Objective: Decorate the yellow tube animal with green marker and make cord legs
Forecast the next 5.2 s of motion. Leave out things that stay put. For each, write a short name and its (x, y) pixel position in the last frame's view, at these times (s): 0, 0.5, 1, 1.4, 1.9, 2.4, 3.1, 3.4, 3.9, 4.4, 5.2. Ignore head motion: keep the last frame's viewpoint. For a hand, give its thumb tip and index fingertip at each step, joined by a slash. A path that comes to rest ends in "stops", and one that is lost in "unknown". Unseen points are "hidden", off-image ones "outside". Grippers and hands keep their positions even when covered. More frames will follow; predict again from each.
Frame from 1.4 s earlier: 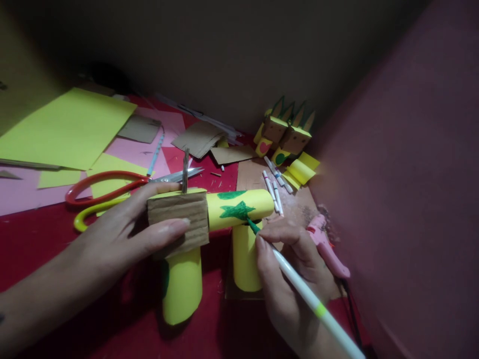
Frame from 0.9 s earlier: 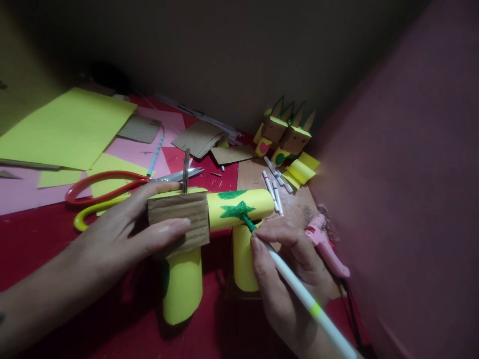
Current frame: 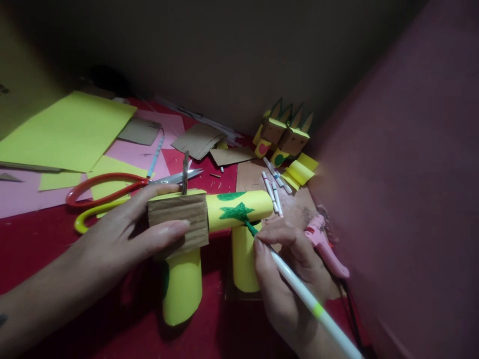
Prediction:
yellow tube animal with cardboard head: (211, 219) (211, 219) (212, 220) (210, 217) (207, 210) stops
white marker with green tip: (302, 291) (314, 295) (312, 292) (323, 297) (330, 312) (302, 309) (305, 310) (303, 309) (302, 307) stops
left hand: (184, 221)/(183, 191) (179, 219)/(184, 191) (179, 223)/(181, 191) (178, 225)/(174, 179) (174, 229)/(160, 162) unknown
right hand: (263, 244)/(262, 249) (271, 244)/(271, 251) (273, 243)/(274, 241) (295, 257)/(297, 247) (283, 257)/(289, 254) (263, 257)/(258, 254) (264, 252)/(259, 255) (264, 252)/(257, 255) (263, 248)/(257, 251) (263, 245)/(259, 250) (260, 248)/(257, 249)

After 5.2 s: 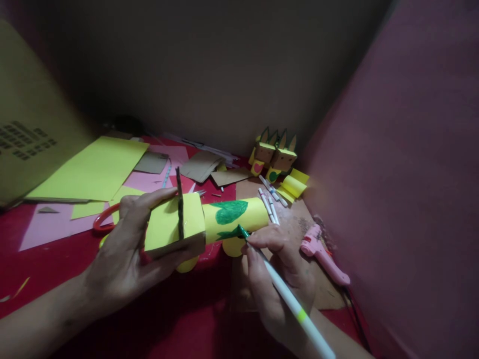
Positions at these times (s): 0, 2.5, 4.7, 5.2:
yellow tube animal with cardboard head: (210, 226) (210, 226) hidden (197, 204)
white marker with green tip: (286, 292) (292, 293) (318, 288) (273, 241)
right hand: (254, 252)/(250, 250) (259, 252)/(253, 255) (282, 244)/(281, 234) (237, 238)/(258, 208)

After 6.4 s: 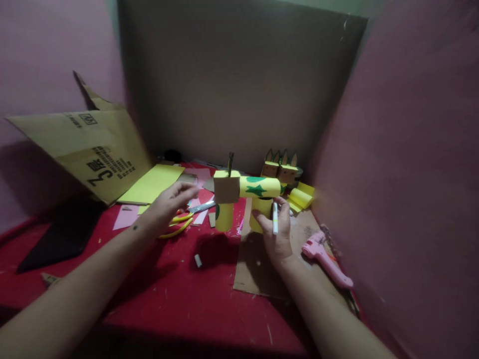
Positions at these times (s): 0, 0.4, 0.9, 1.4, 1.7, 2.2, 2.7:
yellow tube animal with cardboard head: (243, 190) (247, 188) (246, 189) (225, 197) (216, 205) (220, 208) (245, 196)
white marker with green tip: (275, 216) (279, 216) (277, 218) (277, 216) (271, 219) (271, 225) (289, 225)
left hand: (203, 195)/(204, 190) (207, 239)/(204, 245) (222, 203)/(216, 174) (205, 189)/(213, 181) (196, 190)/(212, 182) (202, 195)/(212, 194) (206, 189)/(200, 181)
right hand: (256, 209)/(272, 199) (258, 209)/(275, 199) (257, 209)/(272, 200) (262, 210)/(269, 198) (253, 221)/(257, 202) (247, 221)/(254, 208) (265, 205)/(274, 198)

